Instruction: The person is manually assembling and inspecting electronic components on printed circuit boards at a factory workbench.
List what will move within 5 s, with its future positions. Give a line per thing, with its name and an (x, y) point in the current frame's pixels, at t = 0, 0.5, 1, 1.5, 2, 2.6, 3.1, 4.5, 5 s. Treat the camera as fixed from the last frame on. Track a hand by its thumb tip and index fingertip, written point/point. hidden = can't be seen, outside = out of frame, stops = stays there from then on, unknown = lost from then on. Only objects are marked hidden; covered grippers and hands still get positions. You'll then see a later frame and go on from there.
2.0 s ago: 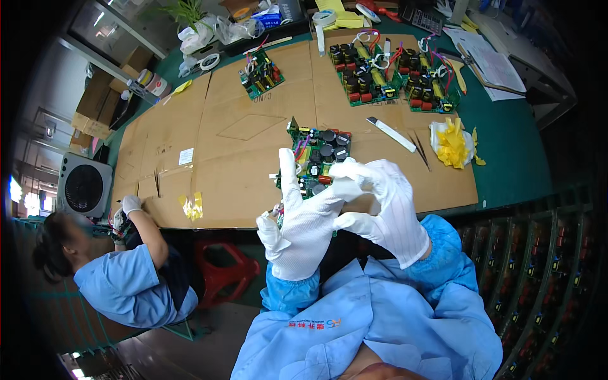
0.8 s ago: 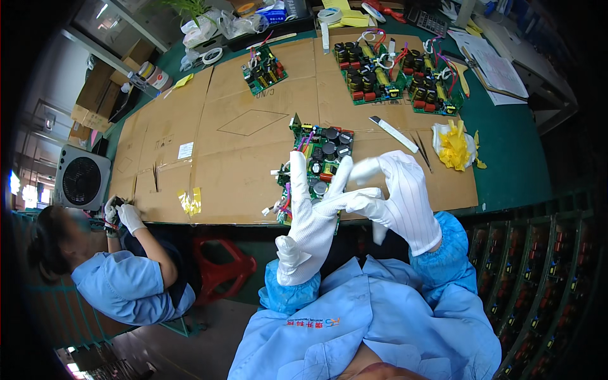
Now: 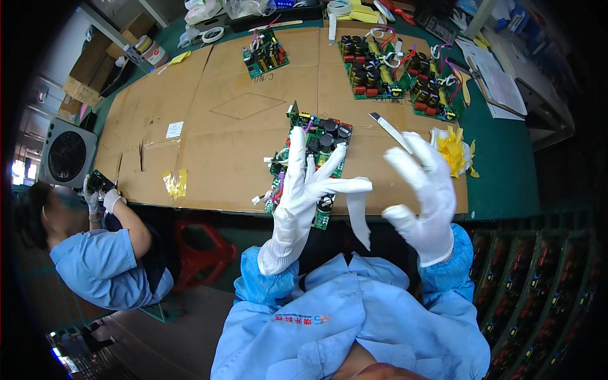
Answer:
white tape strip: (359, 217) (378, 189) (353, 194) (355, 214) (362, 188) (346, 211) (354, 193) hidden hidden
left hand: (276, 217)/(298, 128) (321, 268)/(315, 145) (277, 212)/(323, 145) (274, 202)/(332, 144) (337, 239)/(329, 170) (256, 185)/(325, 145) (314, 212)/(313, 145) (371, 211)/(367, 178) (373, 241)/(393, 200)
right hand: (380, 208)/(391, 156) (390, 182)/(376, 183) (368, 234)/(360, 222) (366, 226)/(355, 204) (390, 193)/(367, 183) (368, 215)/(346, 209) (364, 219)/(354, 213) (420, 155)/(375, 141) (407, 148)/(398, 182)

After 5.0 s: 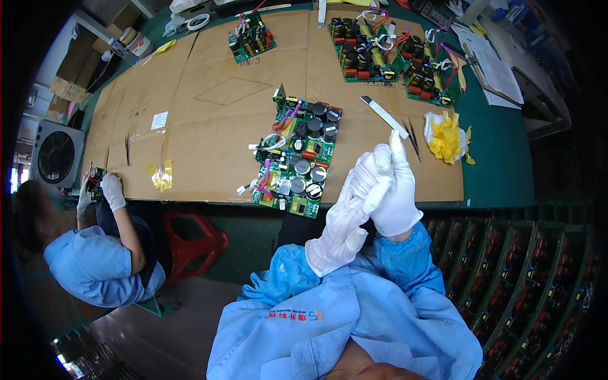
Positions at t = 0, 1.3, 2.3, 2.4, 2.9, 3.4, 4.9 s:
green circuit board with capacitors and wires: (291, 184) (291, 184) (285, 180) (287, 179) (271, 171) (242, 170) (312, 190)
green circuit board with capacitors and wires: (308, 124) (308, 124) (303, 122) (306, 123) (300, 124) (286, 142) (317, 118)
blade with white wrapped handle: (385, 116) (385, 116) (385, 116) (385, 116) (389, 117) (323, 152) (344, 209)
left hand: (364, 232)/(385, 187) (347, 197)/(367, 176) (341, 200)/(327, 156) (336, 204)/(329, 159) (287, 203)/(313, 184) (279, 213)/(272, 168) (279, 161)/(294, 153)
right hand: (400, 133)/(391, 168) (359, 185)/(331, 199) (381, 109)/(380, 83) (380, 117)/(376, 95) (391, 118)/(385, 104) (327, 161)/(312, 133) (355, 217)/(343, 195)

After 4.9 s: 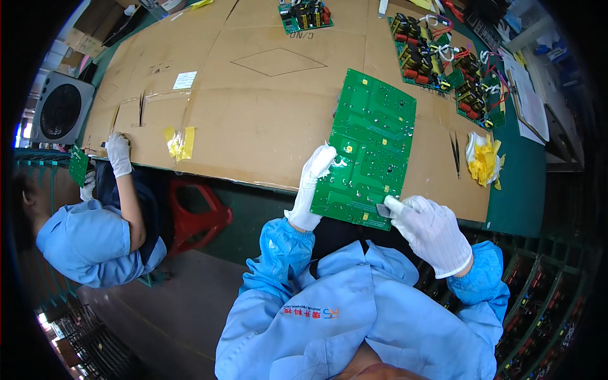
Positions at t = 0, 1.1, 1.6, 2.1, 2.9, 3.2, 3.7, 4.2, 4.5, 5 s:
blade with white wrapped handle: (391, 214) hidden (397, 199) (396, 199) (397, 148) (362, 157) (367, 160) (416, 112) (414, 131) (413, 129)
left hand: (327, 149)/(341, 143) (328, 174)/(326, 150) (326, 171)/(325, 150) (327, 175)/(322, 152) (332, 165)/(338, 157) (332, 166)/(339, 157) (336, 180)/(336, 153) (339, 171)/(342, 158) (331, 159)/(341, 159) (329, 160)/(340, 158)
right hand: (398, 223)/(392, 200) (386, 229)/(365, 211) (402, 207)/(385, 179) (405, 204)/(385, 184) (396, 156)/(379, 131) (369, 164)/(349, 142) (373, 166)/(349, 143) (414, 120)/(401, 100) (415, 136)/(401, 116) (414, 135)/(400, 114)

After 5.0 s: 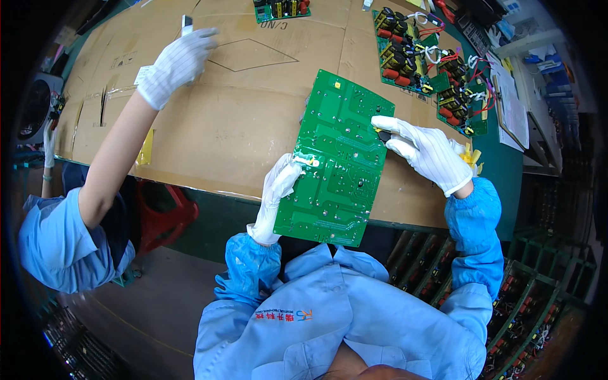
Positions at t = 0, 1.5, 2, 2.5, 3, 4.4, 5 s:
green circuit board with capacitors and wires: (327, 202) (331, 204) (331, 203) (330, 203) (332, 202) (326, 200) (309, 194)
green circuit board with capacitors and wires: (348, 118) (346, 117) (345, 116) (344, 116) (346, 114) (346, 121) (331, 115)
blade with white wrapped handle: (389, 139) (338, 167) (336, 163) (337, 163) (363, 85) (437, 105) hidden
left hand: (294, 169)/(307, 165) (305, 169)/(309, 169) (303, 169)/(309, 169) (302, 172)/(308, 168) (305, 167)/(310, 170) (293, 166)/(312, 167) (265, 156)/(289, 144)
right hand: (390, 144)/(376, 121) (337, 174)/(314, 152) (338, 169)/(316, 153) (337, 169)/(318, 155) (360, 95)/(344, 75) (438, 114)/(428, 94) (451, 192)/(458, 172)

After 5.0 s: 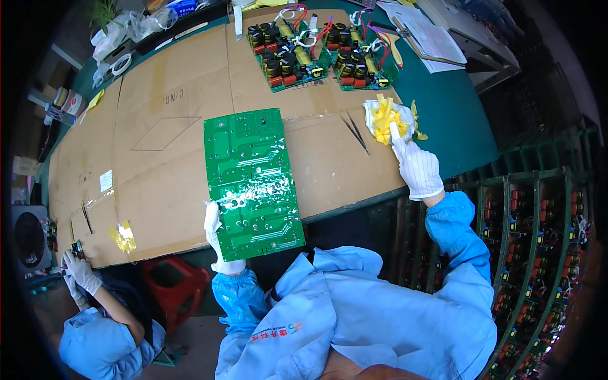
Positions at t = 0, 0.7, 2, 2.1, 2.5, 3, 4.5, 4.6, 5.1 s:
green circuit board with capacitors and wires: (258, 218) (228, 222) (199, 202) (214, 210) (226, 220) (191, 222) (191, 222) (191, 222) (201, 214)
green circuit board with capacitors and wires: (246, 145) (273, 116) (287, 102) (284, 105) (278, 141) stops
yellow tape strip: hidden hidden (189, 188) (207, 195) (211, 214) (216, 234) hidden hidden (228, 227)
left hand: (207, 205)/(223, 187) (250, 216)/(231, 185) (239, 222)/(222, 206) (252, 233)/(243, 218) (246, 253)/(253, 241) (167, 232)/(172, 211) (238, 234)/(210, 217) (240, 232)/(217, 214) (247, 246)/(240, 228)
right hand: (400, 148)/(396, 125) (398, 138)/(396, 109) (294, 97)/(292, 81) (288, 111)/(280, 99) (297, 162)/(280, 146) (256, 270)/(244, 264) (232, 178)/(233, 151) (248, 197)/(243, 169) (252, 201)/(240, 177)

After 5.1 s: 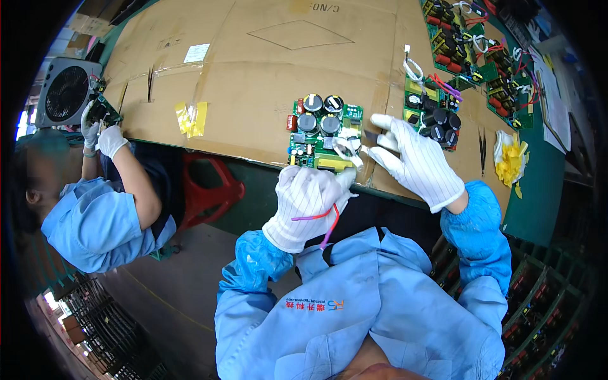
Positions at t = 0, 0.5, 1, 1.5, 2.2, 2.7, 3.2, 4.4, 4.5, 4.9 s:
green circuit board with capacitors and wires: (326, 138) (328, 136) (329, 136) (329, 136) (334, 138) (332, 139) (346, 137) (374, 150) stops
blade with white wrapped handle: (372, 140) (370, 181) (367, 183) (374, 181) (385, 177) hidden hidden hidden hidden hidden
yellow tape strip: (333, 164) (328, 160) (329, 164) (330, 163) (335, 164) (333, 164) (455, 156) (497, 201) stops
left hand: (341, 194)/(350, 173) (335, 184)/(353, 162) (335, 185)/(341, 179) (334, 186)/(341, 181) (339, 185)/(349, 179) (338, 186)/(350, 184) (341, 183)/(353, 175) (362, 197)/(380, 187) stops
right hand: (376, 155)/(377, 124) (377, 188)/(372, 165) (379, 191)/(361, 164) (382, 189)/(358, 167) (392, 186)/(372, 159) (380, 178)/(354, 163) (478, 197)/(473, 170) (403, 191)/(404, 174) (406, 191)/(400, 172) (408, 190)/(391, 169)

